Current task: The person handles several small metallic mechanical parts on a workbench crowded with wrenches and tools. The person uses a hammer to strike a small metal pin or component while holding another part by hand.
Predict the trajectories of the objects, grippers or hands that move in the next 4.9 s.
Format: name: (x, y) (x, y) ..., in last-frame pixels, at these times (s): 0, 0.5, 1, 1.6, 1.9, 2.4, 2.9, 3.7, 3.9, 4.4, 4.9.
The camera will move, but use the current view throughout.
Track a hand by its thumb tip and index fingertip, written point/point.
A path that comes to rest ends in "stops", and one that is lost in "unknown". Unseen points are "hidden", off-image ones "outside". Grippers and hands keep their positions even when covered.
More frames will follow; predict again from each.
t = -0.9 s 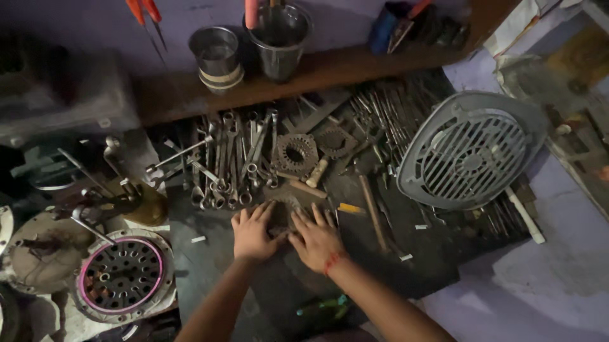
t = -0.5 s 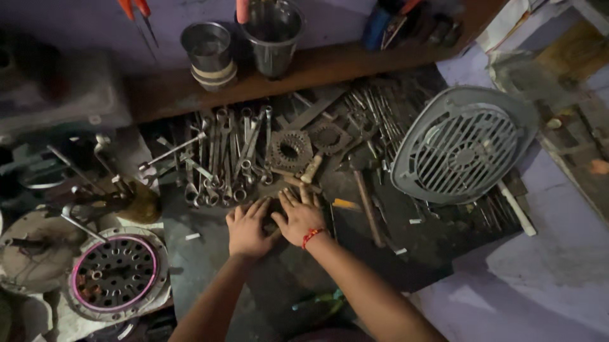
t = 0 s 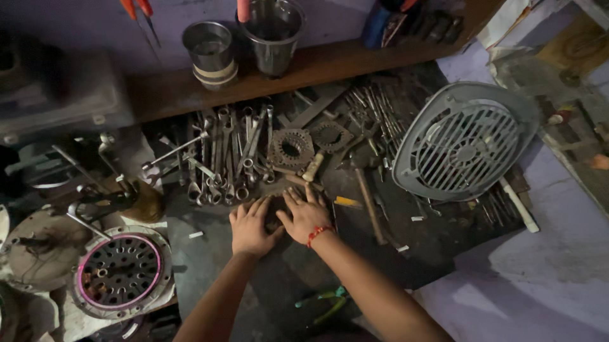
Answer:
small brown abrasive piece: hidden (324, 216) (328, 215) (324, 220) (302, 221) hidden hidden hidden hidden hidden hidden
right hand: (280, 214)/(285, 192) (319, 224)/(317, 203) (326, 221)/(329, 203) (322, 224)/(319, 208) (301, 221)/(297, 211) (291, 204)/(288, 196) (294, 208)/(289, 206) (288, 218)/(292, 214) (283, 199)/(286, 195) (291, 198)/(293, 195) (294, 206)/(294, 205)

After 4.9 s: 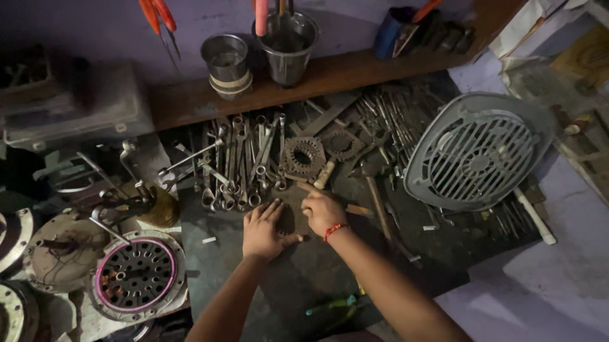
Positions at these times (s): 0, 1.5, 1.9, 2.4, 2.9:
left hand: (302, 240)/(282, 201) (302, 238)/(283, 200) (290, 234)/(283, 200) (292, 233)/(284, 200) (288, 237)/(282, 203)
right hand: (304, 210)/(304, 208) (308, 246)/(308, 221) (288, 227)/(305, 199) (285, 225)/(300, 196) (281, 224)/(296, 194)

